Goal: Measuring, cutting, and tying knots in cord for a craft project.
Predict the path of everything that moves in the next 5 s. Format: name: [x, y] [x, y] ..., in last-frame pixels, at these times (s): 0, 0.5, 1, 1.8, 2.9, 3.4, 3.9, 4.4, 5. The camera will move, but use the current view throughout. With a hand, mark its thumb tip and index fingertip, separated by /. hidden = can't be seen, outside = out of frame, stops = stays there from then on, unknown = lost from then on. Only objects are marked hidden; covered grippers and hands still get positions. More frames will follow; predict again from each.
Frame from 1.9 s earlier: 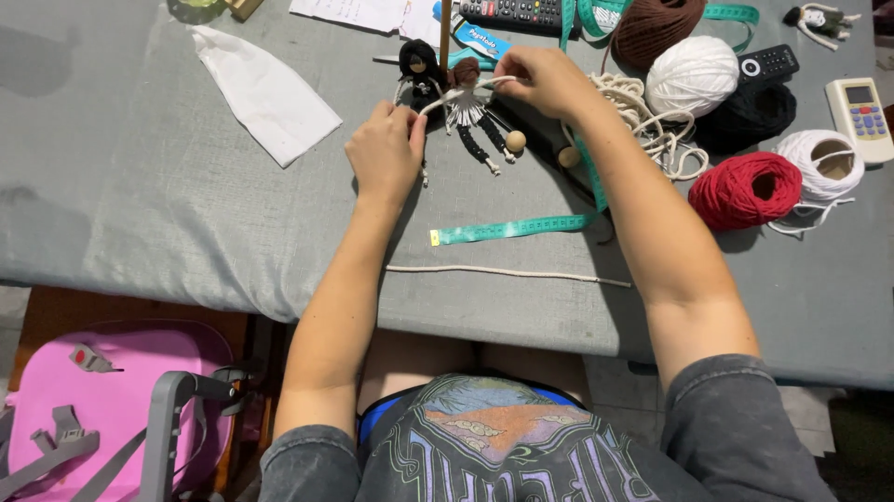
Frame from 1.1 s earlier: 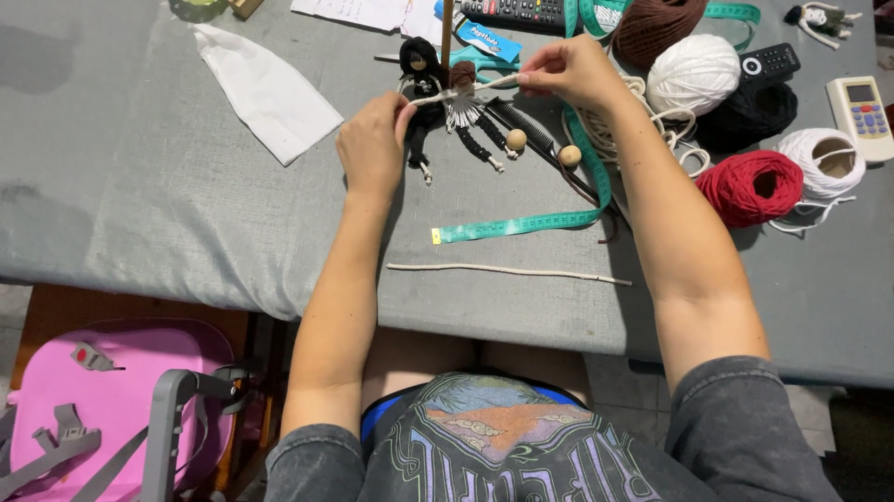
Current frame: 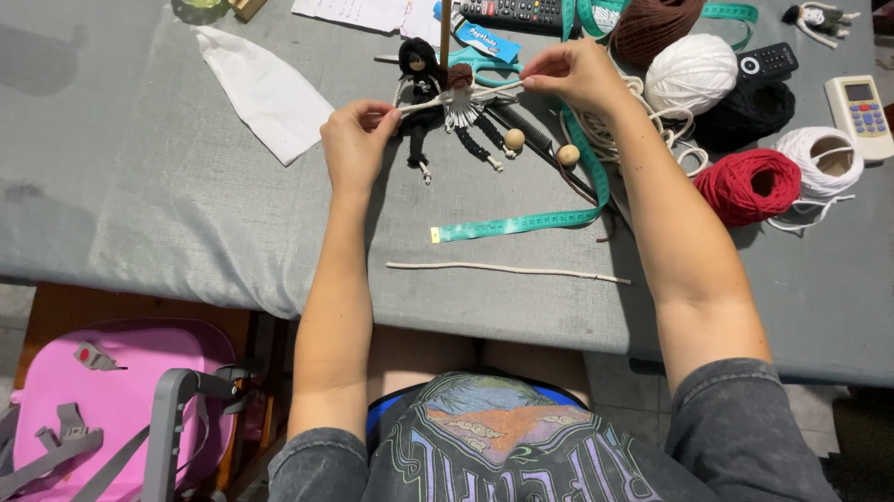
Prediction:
short cream cord: [462, 95] [536, 128] [579, 181] [586, 204] [586, 220] [581, 214] [551, 202] [567, 277] [553, 243]
purple-handled scissors: hidden [671, 277] [671, 277] [668, 331] [605, 273] [609, 273] [696, 298] [687, 303] [687, 303]
left hand: [398, 110]/[396, 111] [541, 127]/[535, 121] [564, 187]/[562, 181] [576, 211]/[573, 213] [587, 224]/[586, 232] [584, 219]/[584, 227] [558, 203]/[553, 212] [545, 273]/[558, 273] [519, 267]/[525, 262]
right hand: [522, 86]/[522, 79] [535, 133]/[557, 112] [607, 197]/[621, 167] [631, 349]/[643, 356] [567, 286]/[578, 297] [573, 289]/[586, 301] [700, 336]/[702, 299] [580, 288]/[576, 280] [557, 240]/[562, 227]

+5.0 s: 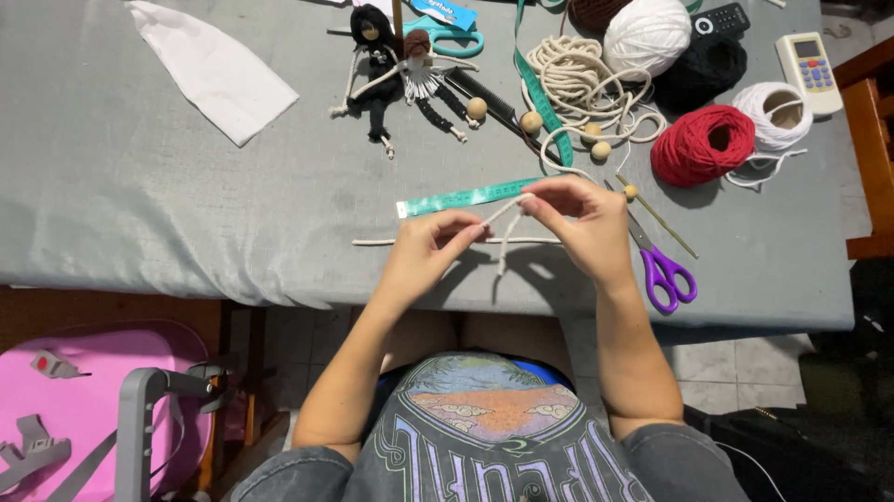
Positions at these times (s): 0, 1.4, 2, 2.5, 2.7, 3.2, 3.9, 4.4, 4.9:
short cream cord: [517, 202] [502, 204] [503, 201] [494, 211] stops
long cream cord: [486, 240] [486, 240] [486, 240] [486, 240] [486, 240] [486, 240] [483, 234] [513, 211] [526, 106]
green measuring tape: [500, 191] [500, 191] [500, 191] [500, 191] [500, 191] [503, 173] stops
left hand: [485, 229]/[491, 224] [494, 207]/[515, 209] [493, 221]/[498, 197] [460, 215]/[464, 212] [449, 216]/[451, 211] [406, 199]/[411, 192] [451, 242]/[453, 237] [505, 214]/[498, 215] [518, 99]/[528, 125]
right hand: [521, 199]/[525, 185] [499, 205]/[500, 191] [511, 205]/[511, 193] [521, 210]/[521, 203] [527, 212]/[527, 209] [554, 188]/[550, 181] [520, 237]/[520, 229] [524, 220]/[523, 210] [536, 196]/[512, 200]

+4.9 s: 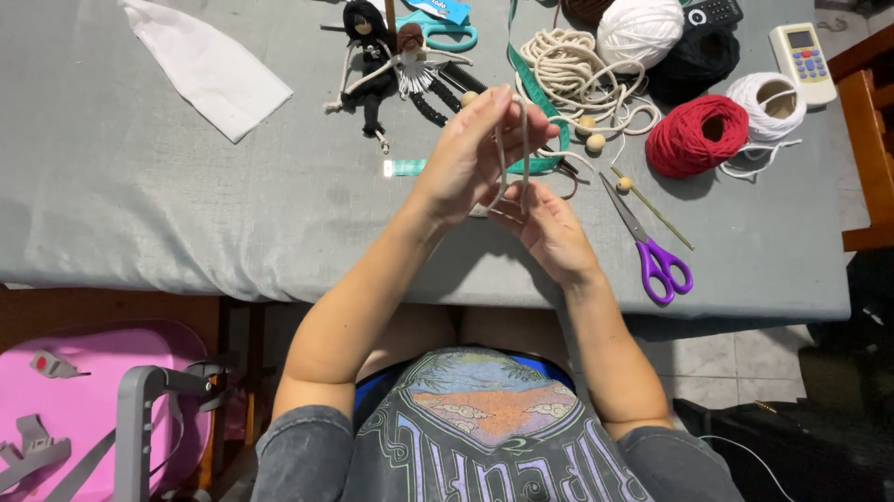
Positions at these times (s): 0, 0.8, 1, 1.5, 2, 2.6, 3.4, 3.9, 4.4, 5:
short cream cord: [483, 213] [483, 213] [483, 213] [483, 213] [483, 213] [483, 213] [495, 211] [499, 211] [524, 212] [522, 189]
long cream cord: [518, 102] [509, 123] [505, 122] [518, 173] [500, 252] [495, 260] [496, 257] [500, 257] [504, 247] [503, 225]
left hand: [509, 94]/[520, 120] [506, 71]/[519, 83] [502, 64]/[514, 82] [518, 140]/[534, 140] [521, 224]/[525, 215] [509, 231]/[518, 231] [511, 223]/[520, 219] [517, 225]/[524, 224] [515, 229]/[522, 197] [509, 197]/[515, 191]
right hand: [530, 193]/[507, 196] [508, 214]/[498, 203] [503, 222]/[493, 206] [510, 250]/[515, 241] [519, 221]/[518, 207] [510, 206]/[510, 197] [515, 220]/[518, 214] [518, 218]/[514, 198] [521, 217]/[513, 206] [524, 201]/[533, 188]

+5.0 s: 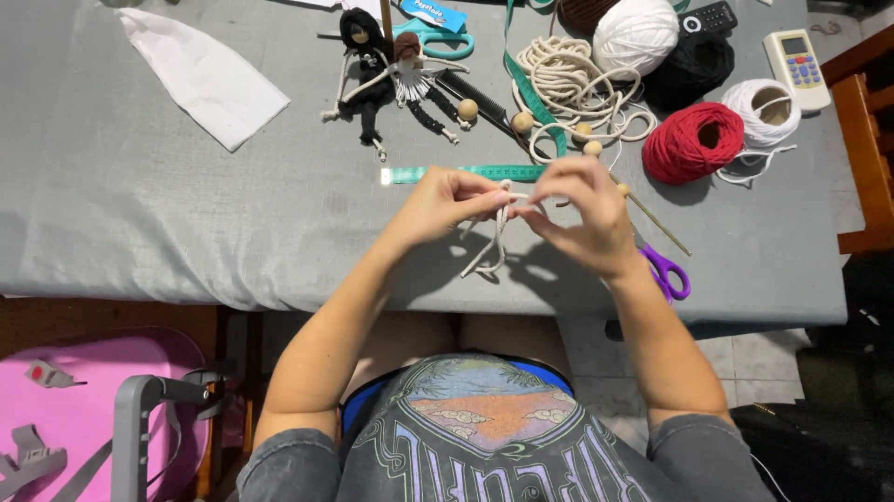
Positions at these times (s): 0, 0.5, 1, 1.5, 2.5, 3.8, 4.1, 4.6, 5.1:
short cream cord: [518, 195] [521, 192] [512, 208] [514, 210] [523, 224] [518, 225] [518, 229] [505, 205] [504, 201]
long cream cord: [500, 230] [535, 239] [553, 207] [555, 206] [548, 187] [499, 231] [496, 236] [520, 229] [523, 218]
left hand: [505, 202]/[512, 196] [512, 192]/[516, 186] [513, 206]/[527, 192] [515, 204]/[531, 193] [521, 212]/[520, 208] [512, 225]/[516, 217] [512, 229]/[510, 218] [516, 216]/[519, 202] [516, 208]/[515, 192]
right hand: [521, 205]/[530, 193] [516, 221]/[513, 222] [514, 199]/[517, 194] [526, 203]/[525, 202] [524, 218]/[523, 182] [522, 219]/[520, 209] [518, 227]/[514, 217] [528, 199]/[523, 193] [519, 190]/[510, 191]

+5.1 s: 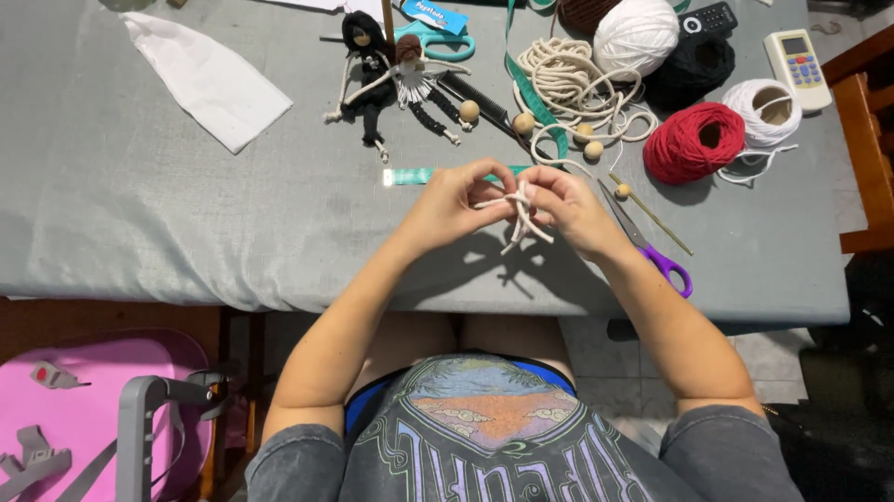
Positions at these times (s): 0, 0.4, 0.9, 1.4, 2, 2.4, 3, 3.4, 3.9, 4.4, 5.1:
short cream cord: [503, 201] [499, 213] [508, 207] [520, 191] [521, 181] [514, 185] [497, 202] [510, 200] [502, 189] [491, 188] [488, 177]
long cream cord: [522, 218] [510, 223] [521, 193] [513, 219] [520, 205] [507, 212] [509, 209] [513, 220] [498, 225] stops
left hand: [515, 207]/[514, 192] [510, 220]/[501, 209] [503, 206]/[500, 198] [505, 191]/[502, 209] [505, 185]/[501, 199] [500, 194]/[495, 204] [488, 216]/[506, 192] [512, 201]/[522, 196] [510, 210]/[515, 199] [509, 214]/[507, 200] [493, 204]/[495, 194]
right hand: [518, 189]/[509, 191] [517, 208]/[525, 202] [527, 179]/[518, 179] [550, 188]/[528, 160] [507, 219]/[514, 216] [561, 187]/[545, 177] [526, 205]/[525, 197] [525, 197]/[523, 190] [527, 201]/[532, 202] [511, 226]/[503, 246] [516, 242]/[508, 260]

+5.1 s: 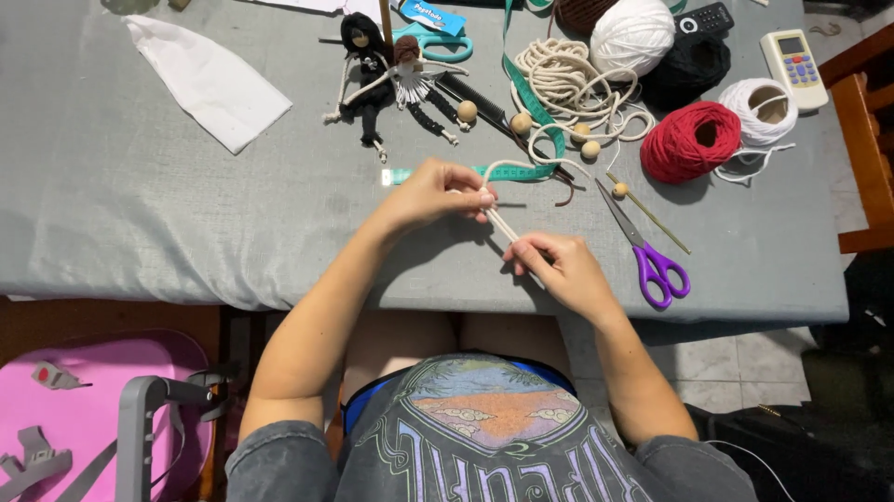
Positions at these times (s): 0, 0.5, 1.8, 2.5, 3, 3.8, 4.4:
short cream cord: [487, 177] [506, 179] [489, 170] [475, 180] [496, 209] [501, 222] [507, 227]
long cream cord: [500, 224] [500, 223] [507, 228] [505, 244] [513, 245] stops
left hand: [493, 204]/[495, 195] [505, 207]/[508, 197] [499, 193]/[494, 206] [483, 199]/[476, 212] [495, 236]/[500, 233] [494, 224]/[494, 224] [502, 228]/[503, 227]
right hand: [516, 242]/[507, 260] [499, 229]/[497, 249] [494, 242]/[494, 240] [508, 267]/[513, 299] [509, 211]/[482, 192] [520, 221]/[517, 216] [514, 226]/[517, 221]

